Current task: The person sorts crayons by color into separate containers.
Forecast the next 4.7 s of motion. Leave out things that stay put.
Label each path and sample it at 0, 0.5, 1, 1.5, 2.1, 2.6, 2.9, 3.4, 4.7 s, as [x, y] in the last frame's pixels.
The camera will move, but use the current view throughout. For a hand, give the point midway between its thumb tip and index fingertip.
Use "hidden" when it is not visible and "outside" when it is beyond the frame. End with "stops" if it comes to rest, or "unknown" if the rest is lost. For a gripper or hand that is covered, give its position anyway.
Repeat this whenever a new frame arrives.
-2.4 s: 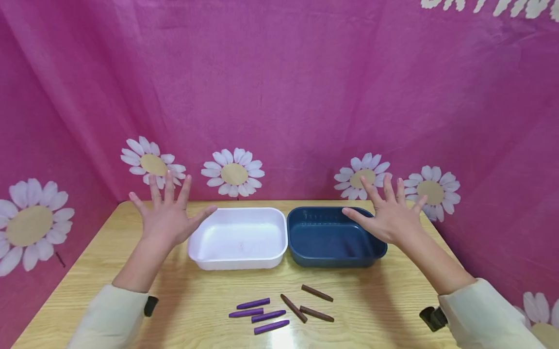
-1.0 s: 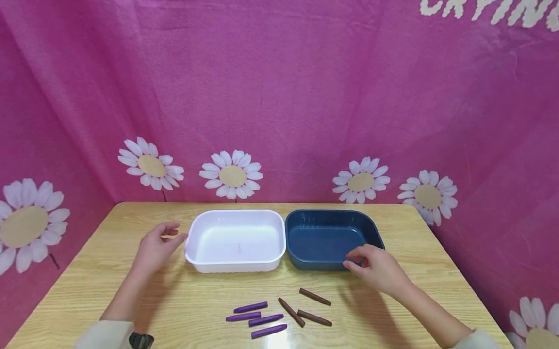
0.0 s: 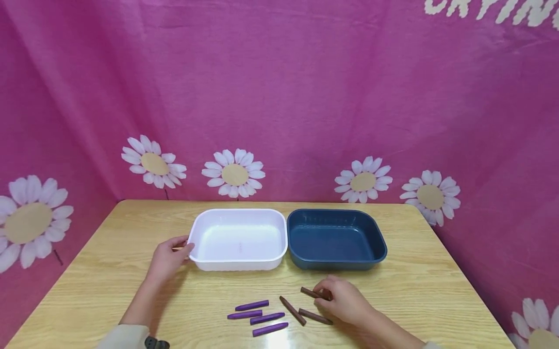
brown crayon: [315, 295] [311, 288] [298, 274] [283, 265] [269, 257] [261, 253] [257, 251] [253, 249] [253, 258]
right hand: [316, 292] [312, 285] [300, 271] [287, 264] [273, 255] [265, 251] [261, 249] [258, 247] [261, 242]

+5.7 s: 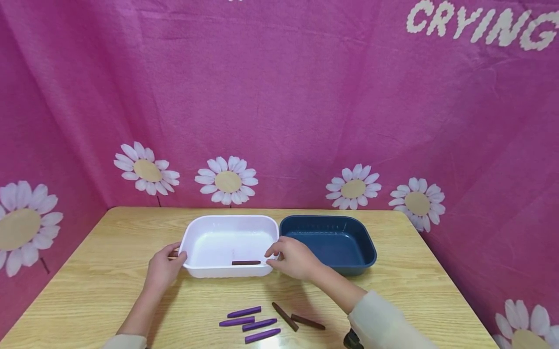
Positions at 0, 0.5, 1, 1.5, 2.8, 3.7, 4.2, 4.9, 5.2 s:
brown crayon: [307, 322] [307, 322] [307, 322] [307, 322] [309, 315] [305, 291] [300, 285] [295, 270] [291, 266]
right hand: [271, 257] [287, 272] [304, 296] [311, 314] [313, 311] [309, 288] [304, 282] [299, 268] [295, 264]

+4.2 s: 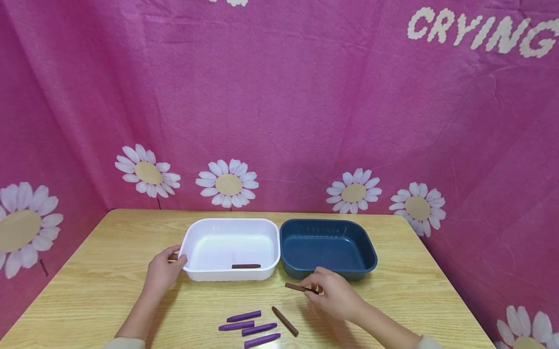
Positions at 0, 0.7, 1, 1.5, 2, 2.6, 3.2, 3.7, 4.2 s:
brown crayon: [301, 289] [296, 274] [292, 270] [282, 264] [274, 261] [269, 258] [260, 258] [253, 256] [248, 257]
right hand: [304, 285] [299, 271] [296, 268] [289, 264] [281, 261] [275, 257] [267, 256] [260, 254] [255, 255]

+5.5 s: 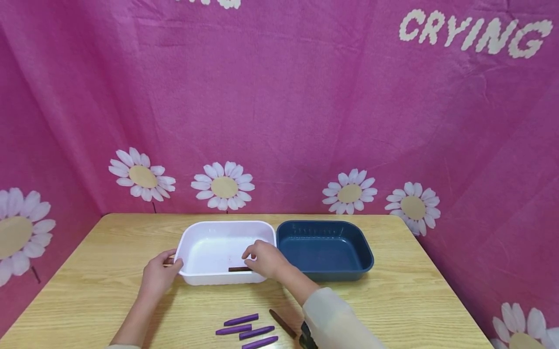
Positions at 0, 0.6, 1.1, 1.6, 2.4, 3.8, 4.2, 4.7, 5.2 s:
brown crayon: [283, 324] [283, 324] [283, 324] [283, 324] [283, 324] [282, 321] [283, 308] [281, 289] [273, 278]
right hand: [249, 257] [250, 254] [255, 260] [270, 281] [285, 305] [287, 316] [288, 304] [287, 287] [279, 276]

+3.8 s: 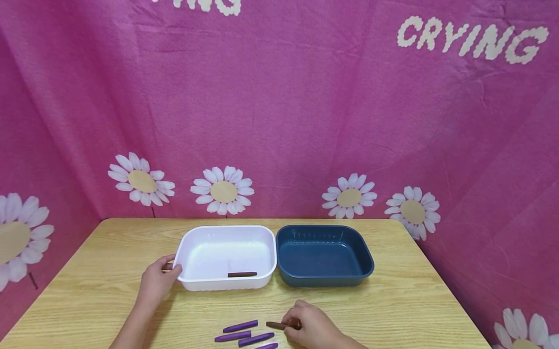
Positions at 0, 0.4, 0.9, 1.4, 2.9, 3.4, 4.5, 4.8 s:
brown crayon: [282, 327] [283, 313] [281, 294] [273, 283] [256, 264] [248, 265] [243, 266] [243, 266]
right hand: [287, 322] [288, 309] [287, 292] [279, 281] [263, 262] [255, 262] stops

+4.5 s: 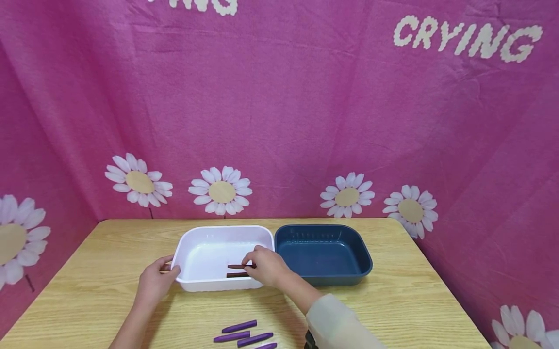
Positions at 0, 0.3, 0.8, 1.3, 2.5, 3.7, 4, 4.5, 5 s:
right hand: [249, 264] [249, 263] [249, 262] [248, 260] [287, 245] [356, 237] [362, 239] [361, 244] [360, 244]

